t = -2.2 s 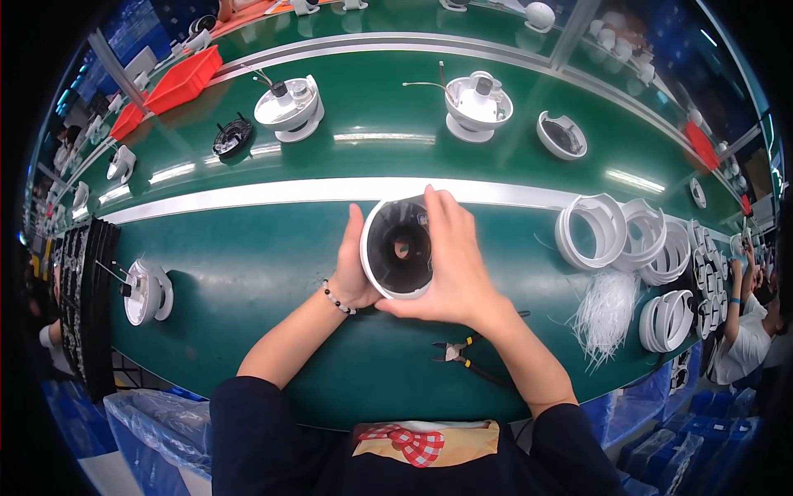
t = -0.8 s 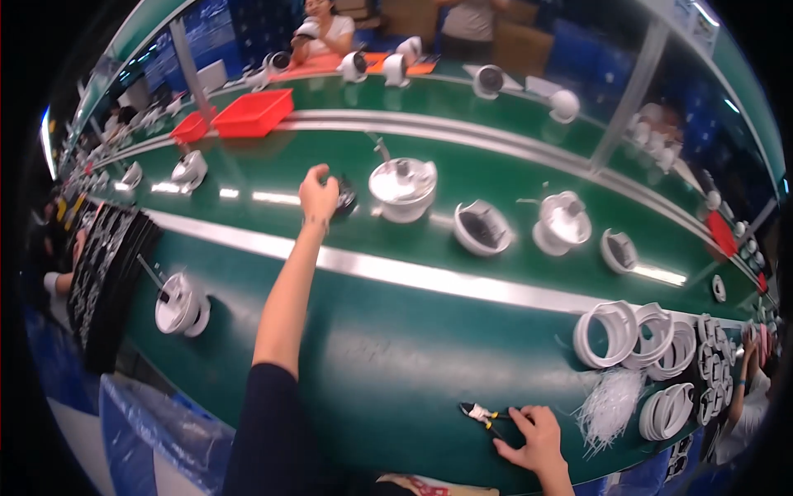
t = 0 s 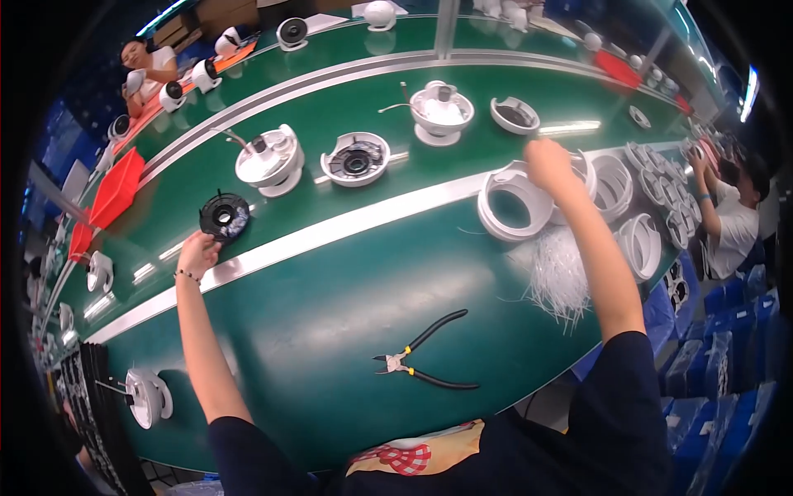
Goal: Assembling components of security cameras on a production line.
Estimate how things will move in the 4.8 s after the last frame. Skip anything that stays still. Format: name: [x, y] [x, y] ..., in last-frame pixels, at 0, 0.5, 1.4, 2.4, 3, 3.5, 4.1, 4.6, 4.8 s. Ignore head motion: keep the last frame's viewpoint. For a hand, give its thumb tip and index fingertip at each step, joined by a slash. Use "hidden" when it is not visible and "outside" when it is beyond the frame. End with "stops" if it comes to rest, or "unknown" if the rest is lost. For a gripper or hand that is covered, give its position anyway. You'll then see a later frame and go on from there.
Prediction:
black dome insert: [224, 216] [251, 274] [270, 313] [267, 329] [264, 333] [241, 330] [236, 327] [222, 323] [228, 325]
white plastic ring cover: [514, 203] [386, 274] [287, 304] [288, 309] [275, 310] [258, 321] [256, 315] [244, 315] [247, 319]
left hand: [210, 236]/[211, 232] [266, 303]/[271, 286] [324, 341]/[311, 308] [298, 351]/[280, 298] [261, 343]/[294, 309] [224, 298]/[275, 279] [225, 284]/[275, 273] [211, 283]/[260, 270] [218, 278]/[264, 274]
right hand: [537, 163]/[534, 156] [395, 227]/[399, 223] [294, 346]/[292, 246] [286, 344]/[291, 264] [267, 348]/[281, 257] [279, 361]/[239, 275] [293, 371]/[237, 249] [269, 366]/[231, 251] [276, 369]/[227, 261]

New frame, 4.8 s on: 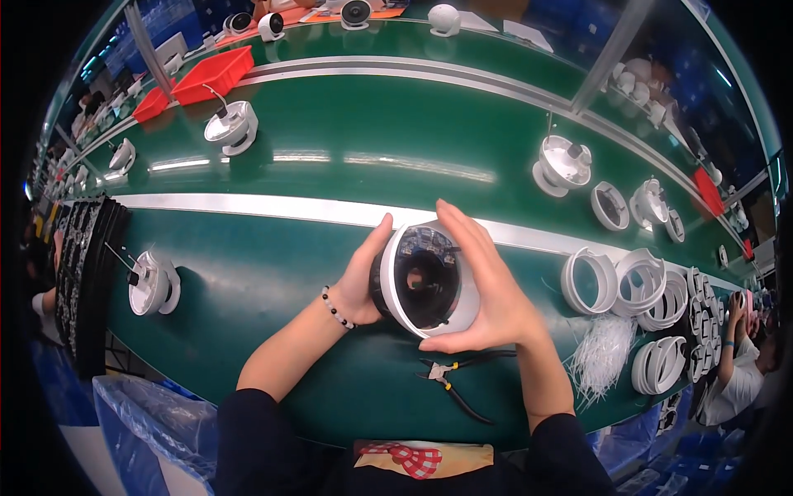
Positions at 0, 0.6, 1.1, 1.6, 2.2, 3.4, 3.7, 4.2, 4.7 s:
black dome insert: [415, 277] [392, 291] [382, 276] [407, 293] [417, 271] [445, 264] [487, 260] [512, 278] [479, 222]
white plastic ring cover: [429, 278] [415, 296] [431, 265] [429, 293] [416, 271] [443, 264] [487, 263] [510, 295] [483, 223]
left hand: [385, 214]/[439, 236] [385, 219]/[432, 237] [378, 203]/[437, 231] [400, 218]/[451, 250] [361, 217]/[436, 226] [405, 247]/[432, 222] [425, 239]/[443, 223] [462, 316]/[450, 269] [448, 191]/[442, 210]
right hand: [430, 339]/[446, 210] [413, 334]/[446, 209] [431, 319]/[465, 186] [444, 354]/[427, 230] [412, 323]/[443, 207] [403, 293]/[470, 216] [515, 217]/[485, 219] [537, 284]/[514, 266] [495, 301]/[510, 261]

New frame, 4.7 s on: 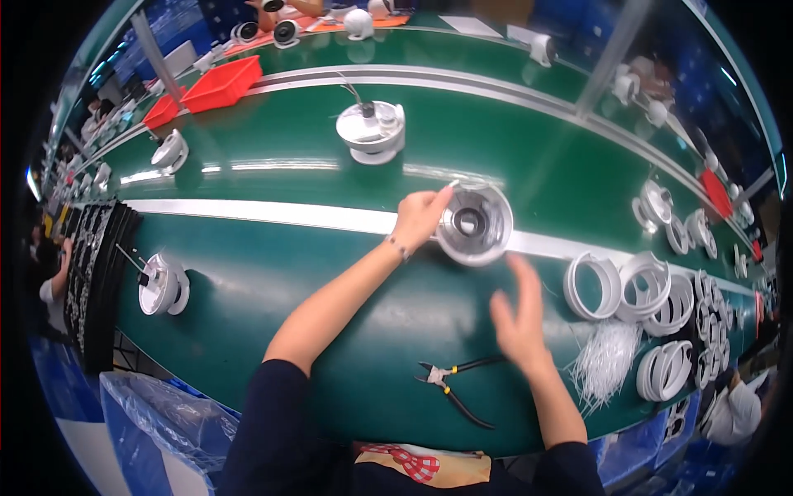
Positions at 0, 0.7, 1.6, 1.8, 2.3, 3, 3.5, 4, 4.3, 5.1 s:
black dome insert: [470, 222] [570, 202] stops
white plastic ring cover: [473, 223] [570, 200] stops
black and yellow cutting pliers: [451, 379] [438, 365] [516, 316] [527, 327] [525, 325] [529, 426] [473, 410] [455, 386] stops
white camera base with wires: [370, 130] [373, 122] [465, 337] [467, 336] [474, 335] [498, 327] [462, 300] [397, 141] [521, 166] [521, 166]
white camera base with wires: [170, 151] [170, 151] [170, 151] [170, 151] [170, 151] [170, 151] [170, 151] [170, 151] [220, 145] [318, 203]
left hand: [446, 193]/[441, 211] [365, 128]/[350, 121] [444, 290]/[452, 255] [456, 289]/[456, 280] [465, 296]/[463, 292] [552, 294]/[586, 261] [432, 271]/[446, 273] [363, 138]/[362, 149] [237, 147]/[237, 159] [314, 230]/[320, 196]
right hand: [491, 303]/[507, 262] [468, 406]/[455, 362] [541, 339]/[529, 295] [548, 351]/[539, 306] [547, 347]/[541, 306] [550, 435]/[535, 400] [484, 424]/[462, 396] [462, 403]/[440, 376] [466, 400]/[446, 372] [466, 404]/[446, 373]

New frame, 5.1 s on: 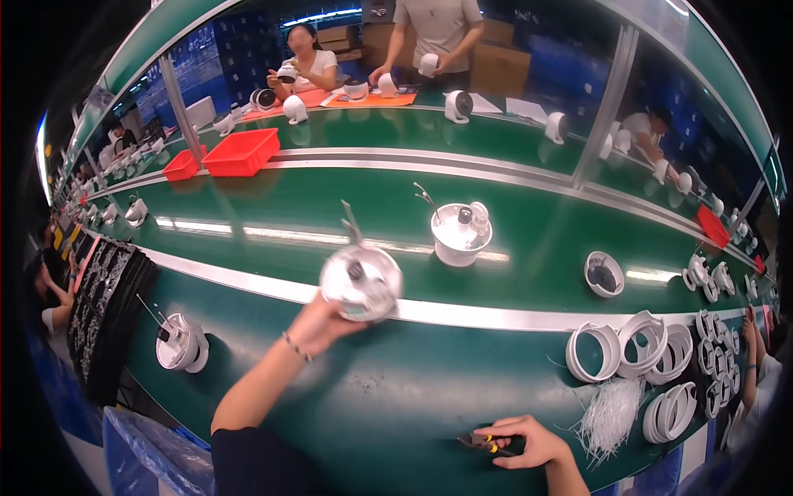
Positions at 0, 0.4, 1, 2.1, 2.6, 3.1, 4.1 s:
black and yellow cutting pliers: [492, 443] [533, 365] [502, 369] [475, 443] [453, 450] [428, 347] [437, 404]
white camera base with wires: [361, 283] [465, 379] [466, 390] [453, 389] [462, 386] [424, 265] [424, 265]
left hand: [348, 306]/[352, 273] [432, 390]/[424, 345] [443, 357]/[445, 353] unknown
right hand: [498, 459]/[478, 433] [550, 384]/[547, 352] [526, 382]/[523, 365] [483, 461]/[484, 435] [467, 461]/[456, 434] [447, 365]/[435, 337] [460, 409]/[448, 387]

